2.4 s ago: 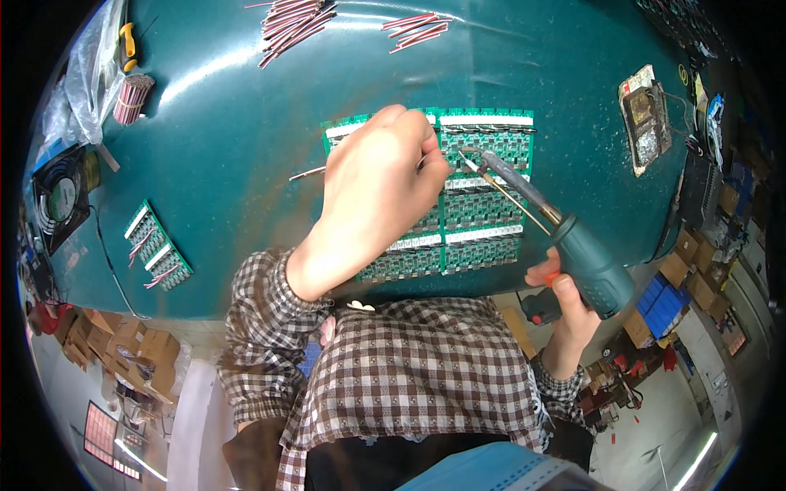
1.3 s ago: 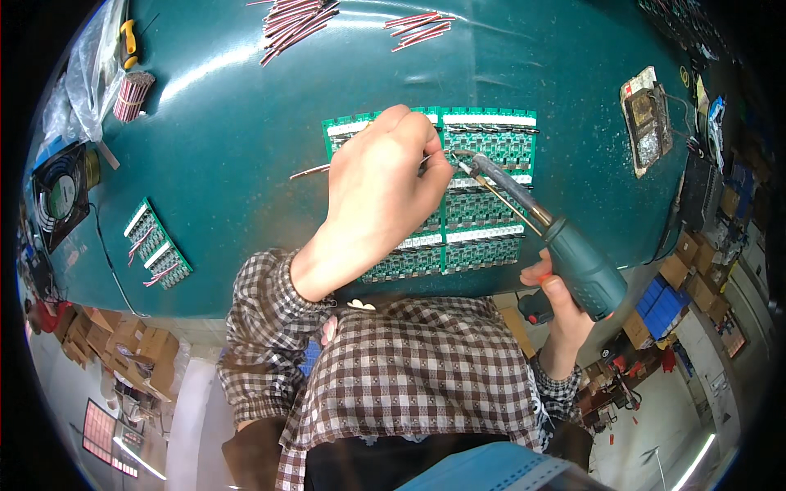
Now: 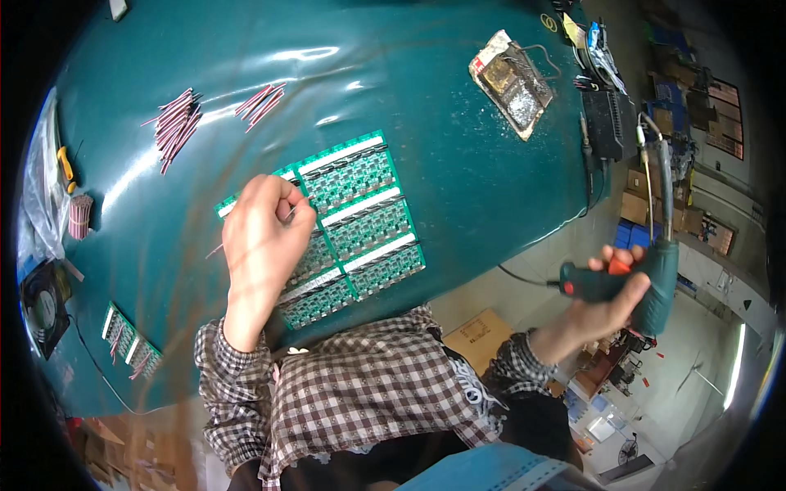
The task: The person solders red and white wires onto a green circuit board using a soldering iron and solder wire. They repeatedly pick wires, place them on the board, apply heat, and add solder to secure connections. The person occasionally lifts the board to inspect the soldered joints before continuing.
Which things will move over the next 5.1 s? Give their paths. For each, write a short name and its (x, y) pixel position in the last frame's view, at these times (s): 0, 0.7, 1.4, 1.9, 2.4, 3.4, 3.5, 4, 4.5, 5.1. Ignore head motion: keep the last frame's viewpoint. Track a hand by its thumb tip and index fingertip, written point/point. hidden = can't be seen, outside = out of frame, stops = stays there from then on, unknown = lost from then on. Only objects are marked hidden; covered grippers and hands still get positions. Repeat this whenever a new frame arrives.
green soldering gun: (660, 258) (526, 209) (461, 231) (454, 236) stops
right hand: (623, 254)/(615, 230) (539, 231)/(501, 223) (451, 275)/(451, 243) (436, 279)/(442, 244) (437, 280)/(444, 247) (437, 284)/(439, 257) stops

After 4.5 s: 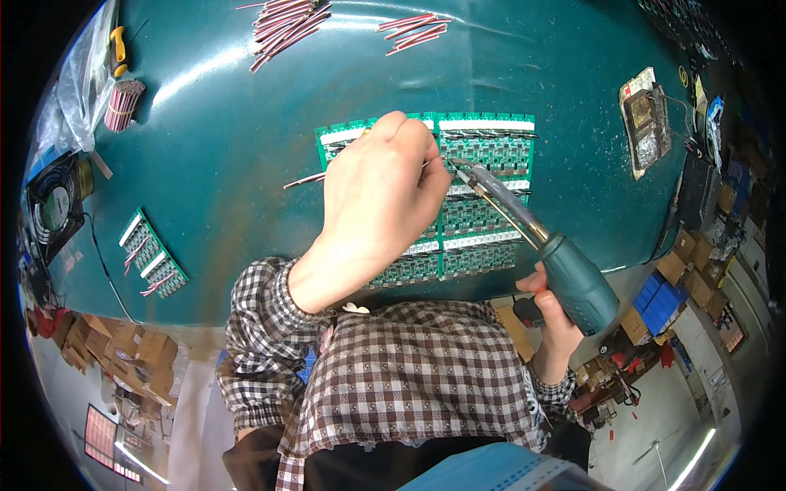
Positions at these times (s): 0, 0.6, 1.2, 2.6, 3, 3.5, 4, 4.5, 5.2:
green soldering gun: (561, 257) (561, 257) (560, 257) (560, 258) (570, 258) (592, 245) (603, 240) (602, 237) (597, 232)
red and white wire: (429, 162) (430, 162) (430, 164) (430, 164) (430, 164) (435, 167) (428, 162) (413, 157) (413, 157)
left hand: (424, 162)/(420, 157) (428, 164)/(424, 159) (429, 164)/(425, 160) (427, 166)/(421, 163) (428, 166)/(422, 162) (425, 184)/(431, 164) (420, 200)/(446, 166) (412, 206)/(445, 169) (429, 208)/(456, 181)
right hand: (536, 295)/(542, 262) (535, 295)/(541, 261) (527, 295)/(539, 268) (527, 296)/(541, 265) (539, 296)/(548, 265) (582, 281)/(569, 249) (588, 276)/(580, 242) (595, 268)/(580, 236) (595, 260)/(567, 233)

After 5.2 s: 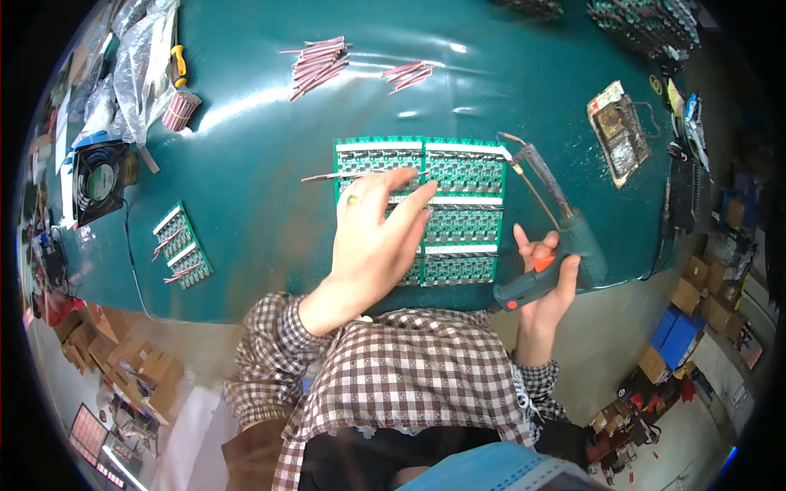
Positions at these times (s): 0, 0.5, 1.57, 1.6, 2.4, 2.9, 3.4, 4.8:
green soldering gun: (575, 232) (576, 244) (584, 221) (586, 221) (594, 222) (595, 232) (581, 230) (594, 248)
red and white wire: hidden hidden (400, 88) (403, 86) (402, 104) (411, 117) (446, 188) hidden
left hand: (418, 213)/(436, 186) (457, 163)/(465, 159) (390, 101)/(383, 90) (390, 99)/(382, 89) (387, 101)/(375, 99) (404, 112)/(393, 105) (438, 197)/(434, 189) (424, 170)/(418, 167)
right hand: (576, 258)/(548, 238) (581, 281)/(544, 256) (591, 251)/(557, 234) (593, 251)/(559, 234) (600, 251)/(568, 234) (600, 262)/(570, 241) (585, 265)/(556, 234) (586, 279)/(567, 248)

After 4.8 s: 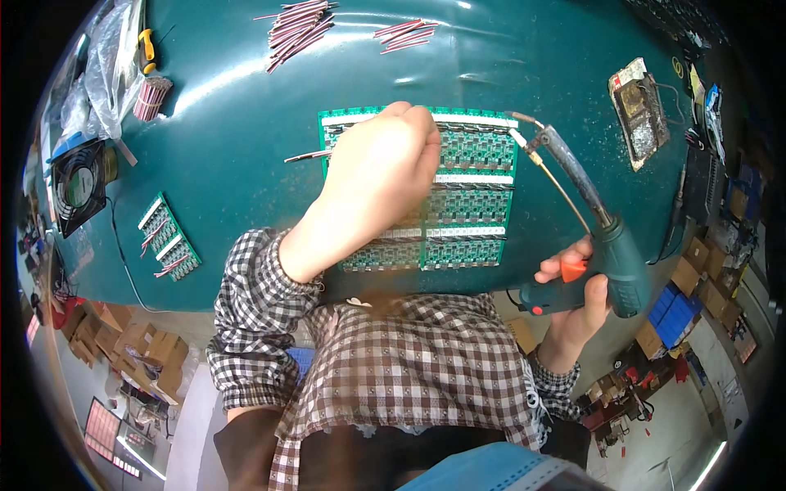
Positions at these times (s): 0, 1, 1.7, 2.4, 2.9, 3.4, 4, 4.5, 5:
green soldering gun: (613, 242) (573, 239) (563, 238) (560, 237) (559, 237) (559, 239) (565, 240) (557, 245) (556, 245)
right hand: (603, 276)/(583, 237) (557, 273)/(553, 244) (539, 271)/(547, 242) (536, 270)/(545, 243) (533, 271)/(541, 247) (533, 272)/(541, 249) (540, 272)/(548, 246) (535, 276)/(543, 249) (527, 277)/(538, 253)

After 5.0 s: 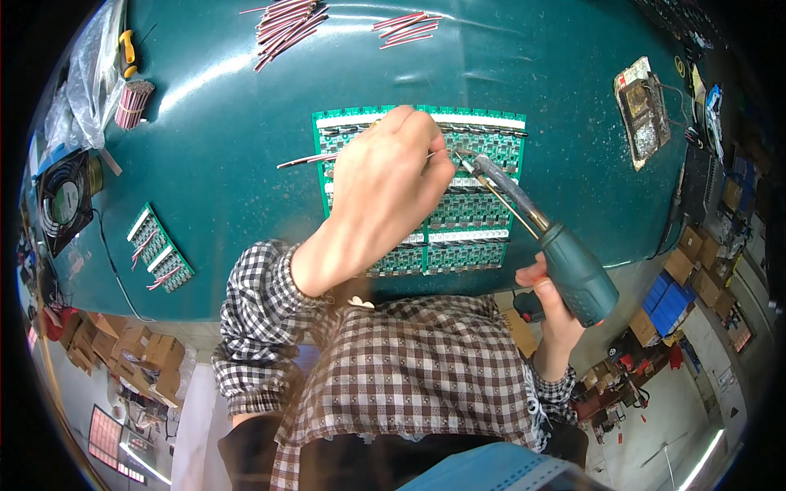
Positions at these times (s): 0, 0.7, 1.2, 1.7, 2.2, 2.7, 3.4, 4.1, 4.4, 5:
green soldering gun: (560, 248) (557, 247) (562, 248) (569, 248) (577, 240) (622, 250) (651, 250) (605, 238) (602, 239) (610, 227)
red and white wire: (432, 153) (431, 154) (432, 154) (429, 155) (422, 161) (413, 160) (423, 152) hidden hidden hidden
left hand: (432, 152)/(429, 148) (434, 156)/(429, 148) (432, 154)/(427, 150) (431, 153)/(426, 150) (427, 159)/(424, 152) (427, 153)/(425, 149) (434, 158)/(426, 144) (488, 145)/(499, 143) (488, 141)/(497, 138) (422, 155)/(414, 131)
right hand: (531, 280)/(542, 255) (528, 280)/(540, 256) (534, 280)/(544, 256) (543, 279)/(550, 253) (564, 275)/(552, 248) (613, 284)/(603, 255) (641, 271)/(625, 247) (603, 276)/(572, 244) (598, 275)/(569, 244) (612, 255)/(582, 231)

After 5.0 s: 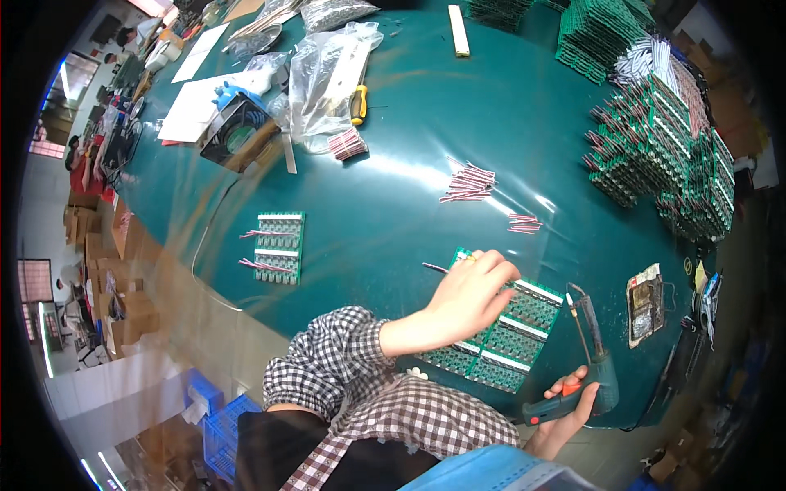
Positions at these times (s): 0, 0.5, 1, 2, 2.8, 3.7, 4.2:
green soldering gun: (601, 367) (602, 373) (599, 373) (579, 380) (570, 379) stops
left hand: (512, 293)/(515, 279) (498, 295)/(497, 289) (500, 294)/(503, 288) (509, 300)/(510, 296) stops
right hand: (599, 384)/(581, 370) (596, 392)/(581, 377) (594, 391)/(576, 380) (565, 397)/(561, 384) (552, 395)/(555, 382) stops

